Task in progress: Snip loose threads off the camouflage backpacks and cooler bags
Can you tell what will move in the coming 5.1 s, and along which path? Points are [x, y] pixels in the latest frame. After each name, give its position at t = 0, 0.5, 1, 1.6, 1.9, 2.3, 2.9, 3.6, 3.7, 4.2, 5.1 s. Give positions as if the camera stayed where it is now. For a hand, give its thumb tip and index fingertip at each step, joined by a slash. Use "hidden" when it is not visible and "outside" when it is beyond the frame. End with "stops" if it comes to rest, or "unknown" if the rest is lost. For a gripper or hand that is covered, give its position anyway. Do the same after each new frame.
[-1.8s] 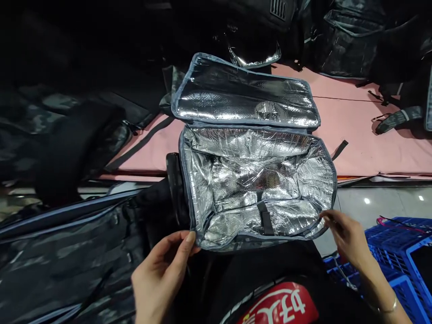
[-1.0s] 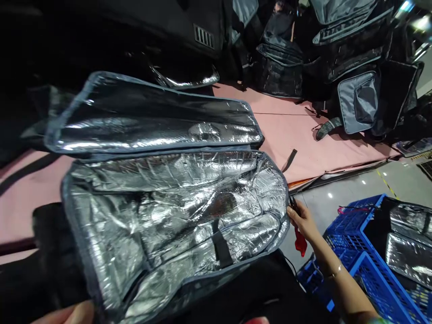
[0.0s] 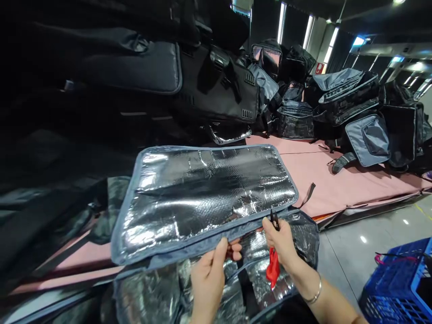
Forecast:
foil-lined camouflage cooler bag: [213, 243] [214, 245] [214, 244] [214, 244] [214, 245] [215, 244] [221, 237] [229, 227] stops
black thread snips with red ribbon: [275, 223] [272, 234] [263, 242] [268, 239] [265, 239] [257, 242] [263, 214] [260, 194] [259, 194] [246, 197] [239, 199]
left hand: [226, 241]/[234, 249] [232, 240]/[237, 243] [234, 240]/[238, 245] [235, 239]/[239, 243] [234, 239]/[238, 243] [234, 240]/[238, 244] [232, 222]/[236, 227] [232, 201]/[231, 205] [232, 199]/[230, 207] [232, 199]/[228, 208] [229, 201]/[230, 207]
right hand: [262, 220]/[262, 233] [268, 238]/[267, 237] [257, 246]/[260, 239] [266, 243]/[265, 239] [264, 244]/[263, 241] [254, 248]/[253, 244] [264, 211]/[258, 210] [252, 201]/[256, 198] [252, 200]/[255, 194] [253, 192]/[253, 197] [240, 198]/[242, 196]

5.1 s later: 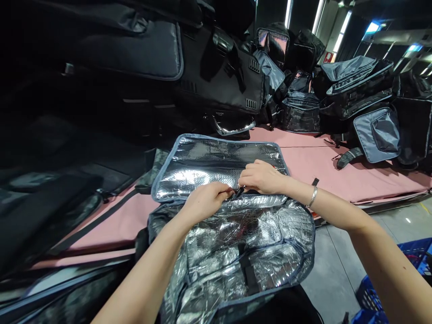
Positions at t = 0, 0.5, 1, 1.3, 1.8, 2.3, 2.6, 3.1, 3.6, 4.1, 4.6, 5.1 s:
foil-lined camouflage cooler bag: [229, 221] [232, 220] [231, 219] [232, 219] [232, 218] [236, 218] [234, 217] [231, 224] [230, 226] [231, 227] [225, 229] [225, 230]
black thread snips with red ribbon: [241, 191] [263, 186] [263, 183] [263, 180] [262, 182] [255, 186] [248, 195] [225, 209] [224, 211] [224, 214] [239, 222] [261, 199]
left hand: [231, 193]/[231, 198] [228, 190]/[230, 194] [243, 195]/[242, 193] [244, 198]/[244, 200] [244, 200]/[244, 203] [241, 214]/[238, 226] [192, 194]/[197, 190] [181, 214]/[195, 213] [181, 216]/[195, 214] [182, 219]/[196, 217] [184, 230]/[197, 227] [188, 239]/[201, 237]
right hand: [242, 189]/[244, 188] [262, 191]/[259, 190] [259, 191]/[258, 190] [260, 185]/[258, 178] [260, 182]/[257, 185] [258, 187]/[257, 185] [243, 199]/[243, 194] [221, 213]/[223, 210] [220, 214]/[223, 213] [220, 218]/[224, 214] [231, 225]/[234, 220] [268, 197]/[257, 197]

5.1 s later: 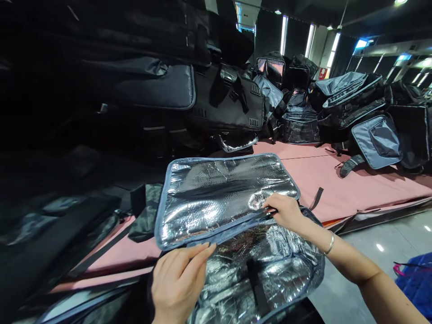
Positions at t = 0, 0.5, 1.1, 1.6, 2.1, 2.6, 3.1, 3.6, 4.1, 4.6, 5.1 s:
foil-lined camouflage cooler bag: [235, 243] [238, 238] [242, 237] [243, 237] [242, 240] [242, 240] [241, 240] [242, 240] [243, 240] [243, 240] [244, 236]
black thread snips with red ribbon: [267, 211] [263, 201] [268, 199] [268, 207] [265, 208] [265, 205] [258, 208] [265, 203] [263, 204] [275, 204] [271, 204]
left hand: [202, 252]/[214, 250] [238, 213]/[240, 211] [243, 206]/[242, 214] [243, 206]/[242, 215] [243, 209]/[243, 217] [244, 211]/[242, 219] [243, 213]/[242, 220] [244, 212]/[243, 219] [243, 212]/[242, 219] [243, 210]/[243, 218] [241, 216]/[247, 216]
right hand: [274, 209]/[263, 209] [262, 204]/[267, 209] [265, 205]/[266, 197] [272, 205]/[272, 211] [266, 207]/[267, 206] [267, 209]/[265, 204] [261, 207]/[258, 203] [267, 205]/[266, 200] [266, 208]/[271, 211] [270, 218]/[267, 202] [269, 206]/[269, 206]

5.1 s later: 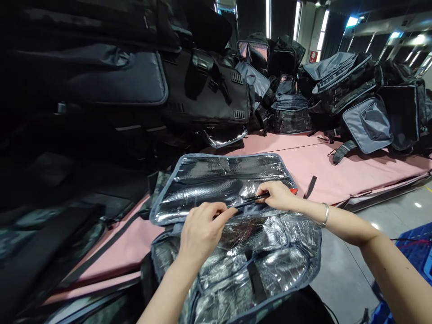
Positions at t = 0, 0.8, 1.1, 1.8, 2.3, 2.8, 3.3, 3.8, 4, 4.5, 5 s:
black thread snips with red ribbon: [261, 197] [271, 223] [277, 220] [277, 221] [276, 235] [272, 234] [272, 234] [272, 236] [268, 238] [271, 236] [275, 226]
left hand: [227, 213]/[235, 212] [224, 218]/[234, 212] [229, 239]/[239, 231] [247, 230]/[248, 236] [248, 230]/[246, 241] [248, 231]/[247, 242] [247, 230]/[245, 242] stops
right hand: [259, 200]/[258, 200] [268, 219]/[260, 221] [261, 221]/[259, 238] [261, 222]/[257, 232] [274, 241]/[275, 237] [271, 242]/[272, 238] [269, 242]/[272, 238] [271, 243]/[272, 238] [267, 245]/[268, 240] [270, 243]/[269, 238] [276, 234]/[275, 231]

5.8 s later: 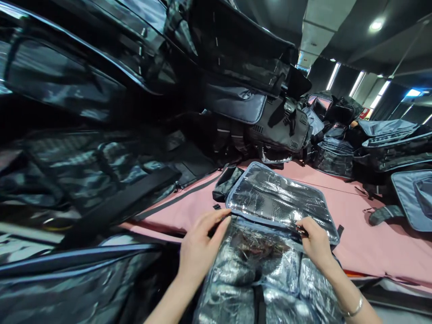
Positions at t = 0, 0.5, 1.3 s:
black thread snips with red ribbon: [302, 231] [298, 228] [275, 222]
left hand: [232, 222]/[231, 214] [251, 215]/[245, 217] [251, 219]/[244, 221]
right hand: [307, 234]/[296, 230] [300, 230]/[295, 225] [271, 222]/[269, 224]

